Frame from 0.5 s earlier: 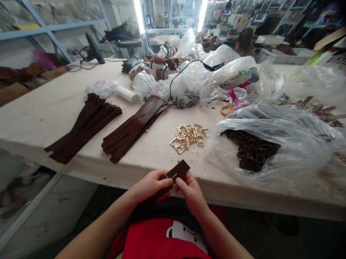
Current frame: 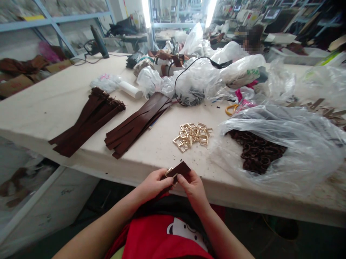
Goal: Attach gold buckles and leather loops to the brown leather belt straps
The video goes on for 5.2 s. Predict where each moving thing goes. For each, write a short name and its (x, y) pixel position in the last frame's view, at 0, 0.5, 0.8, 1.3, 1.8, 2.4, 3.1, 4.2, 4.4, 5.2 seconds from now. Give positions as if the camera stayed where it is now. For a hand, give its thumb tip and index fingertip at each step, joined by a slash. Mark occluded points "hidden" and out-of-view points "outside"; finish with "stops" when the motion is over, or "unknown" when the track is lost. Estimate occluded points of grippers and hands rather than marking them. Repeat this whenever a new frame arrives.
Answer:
brown leather belt strap: (154, 196) (162, 192) (167, 182) (166, 187) (162, 182) (166, 177) (160, 184) (152, 198) stops
gold buckle: (171, 178) (176, 174) (181, 167) (184, 176) (178, 166) (183, 167) (181, 170) (188, 171) (189, 170) (190, 177)
brown leather loop: hidden hidden hidden hidden (233, 141) (198, 159) (189, 165) (182, 171) hidden hidden
brown leather loop: hidden hidden hidden hidden (226, 141) (195, 142) stops
left hand: (174, 180)/(173, 182) (181, 182)/(177, 185) (186, 171)/(180, 170) (187, 176)/(186, 174) (184, 168)/(183, 167) (187, 167)/(186, 164) (180, 172)/(183, 159) (179, 179)/(181, 180) (181, 180)/(183, 183) (177, 183)/(179, 181)
right hand: (179, 176)/(177, 173) (182, 171)/(183, 168) (189, 173)/(183, 169) (244, 152)/(245, 153) (231, 140)/(229, 144) (198, 159)/(197, 160) (190, 163)/(186, 164) (182, 173)/(191, 179) (184, 176)/(180, 168) (180, 178)/(179, 175)

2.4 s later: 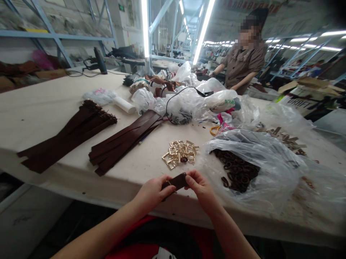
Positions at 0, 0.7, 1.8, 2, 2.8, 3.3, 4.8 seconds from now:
brown leather belt strap: (154, 198) (147, 206) (137, 223) (138, 226) (139, 225) (138, 230) (71, 140)
gold buckle: (172, 186) (170, 189) (177, 191) (178, 190) (178, 197) (180, 204) hidden
brown leather loop: (187, 178) (177, 184) (170, 190) hidden hidden hidden hidden
left hand: (175, 187)/(174, 183) (168, 192)/(172, 178) (167, 199)/(169, 200) (169, 201)/(171, 204) (164, 204)/(167, 202) (163, 210)/(170, 202) (128, 133)/(127, 130)
right hand: (186, 177)/(185, 179) (178, 182)/(174, 182) (171, 193)/(179, 200) (172, 196)/(169, 187) (168, 198)/(167, 195) (169, 205)/(166, 202) (167, 182)/(165, 178)

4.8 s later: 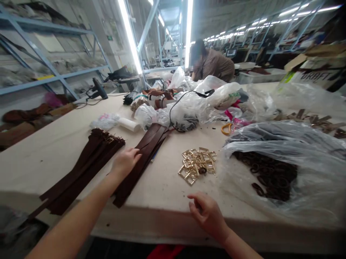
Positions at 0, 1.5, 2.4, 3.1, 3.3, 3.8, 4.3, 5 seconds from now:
brown leather belt strap: (138, 155) (185, 245) (169, 240) (187, 239) (179, 255) outside outside outside
brown leather loop: hidden (255, 187) (222, 207) (215, 197) (208, 205) (202, 205) (207, 216) (206, 220)
left hand: (137, 155)/(137, 151) (202, 226)/(201, 218) (180, 210)/(187, 197) (201, 231)/(205, 231) (201, 221)/(205, 226) (199, 218)/(202, 224) (201, 227)/(206, 236) (203, 229)/(208, 239)
right hand: (191, 204)/(188, 199) (255, 187)/(260, 188) (222, 199)/(221, 201) (216, 199)/(213, 196) (209, 209)/(207, 202) (204, 211)/(203, 204) (206, 214)/(199, 206) (207, 214)/(199, 212)

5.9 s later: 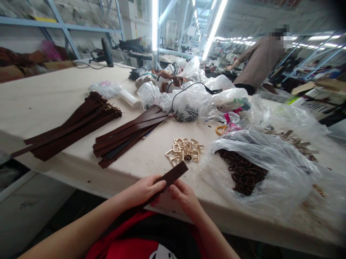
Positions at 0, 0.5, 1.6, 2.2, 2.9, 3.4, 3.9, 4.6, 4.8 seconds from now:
brown leather belt strap: (149, 198) (137, 192) (142, 191) (139, 193) (141, 196) (144, 203) (143, 205) (143, 210) (141, 212)
gold buckle: hidden hidden (169, 174) (165, 180) (179, 174) (166, 185) (163, 186) (164, 190) (163, 191)
left hand: (168, 182)/(168, 186) (157, 170)/(156, 174) (165, 171)/(163, 168) (164, 175)/(162, 173) (162, 186)/(158, 195) (167, 186)/(167, 193) (167, 188)/(164, 196) (166, 190)/(163, 201) (166, 192)/(163, 202)
right hand: (170, 184)/(167, 184) (177, 155)/(180, 153) (168, 176)/(169, 175) (168, 178)/(168, 173) (180, 172)/(179, 168) (176, 178)/(169, 179) (169, 187)/(167, 182) (169, 190)/(168, 184) (169, 190)/(168, 186)

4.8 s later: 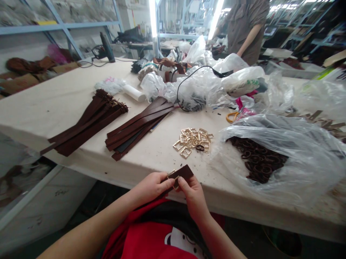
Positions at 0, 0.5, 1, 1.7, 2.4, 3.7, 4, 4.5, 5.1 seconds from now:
brown leather belt strap: (154, 198) (154, 198) (153, 199) (152, 202) (153, 197) (165, 191) (164, 183) (163, 186) (164, 189)
gold buckle: (173, 179) (173, 180) (172, 180) (174, 180) (176, 176) (187, 175) (187, 166) (184, 172) (184, 177)
brown leather loop: hidden hidden hidden hidden hidden (225, 159) (199, 163) (196, 167) (194, 170)
left hand: (176, 180)/(173, 189) (175, 181)/(175, 188) (175, 183)/(174, 190) (179, 186)/(179, 191) (178, 181)/(175, 182) (190, 176)/(187, 180) (189, 168)/(187, 171) (185, 175)/(184, 179) (185, 180)/(185, 184)
right hand: (179, 179)/(177, 175) (181, 176)/(178, 174) (179, 180)/(177, 178) (181, 182)/(179, 180) (179, 181)/(175, 175) (222, 162)/(225, 157) (196, 167)/(195, 162) (196, 169)/(195, 163) (195, 170)/(189, 164)

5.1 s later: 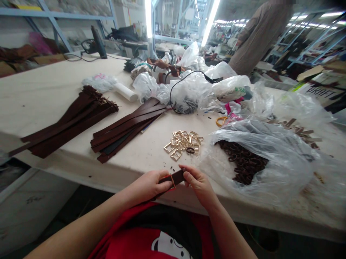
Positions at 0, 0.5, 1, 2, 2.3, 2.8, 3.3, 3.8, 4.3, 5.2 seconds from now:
brown leather belt strap: (151, 194) (152, 194) (152, 194) (147, 192) (145, 195) (143, 205) (141, 204) (144, 205) (159, 165) (158, 162)
gold buckle: (173, 181) (175, 179) (176, 175) (174, 177) (177, 178) (181, 178) (188, 182) (185, 185) (201, 174) (198, 174)
brown leather loop: (183, 173) (182, 174) (180, 170) (178, 181) (172, 183) (174, 187) (176, 186) (172, 188) (193, 172) (191, 171)
left hand: (173, 183)/(174, 188) (176, 182)/(175, 187) (176, 177)/(177, 180) (169, 182)/(168, 187) (171, 184)/(167, 189) (175, 188)/(177, 188) (167, 192)/(171, 188) (168, 196)/(170, 194) (161, 159)/(160, 160) (131, 123)/(130, 121)
right hand: (184, 173)/(179, 167) (184, 169)/(177, 167) (182, 170)/(174, 168) (177, 178)/(173, 175) (175, 181)/(173, 185) (178, 181)/(170, 176) (178, 179)/(175, 178) (177, 182)/(171, 182) (198, 168)/(199, 165) (201, 170)/(203, 164)

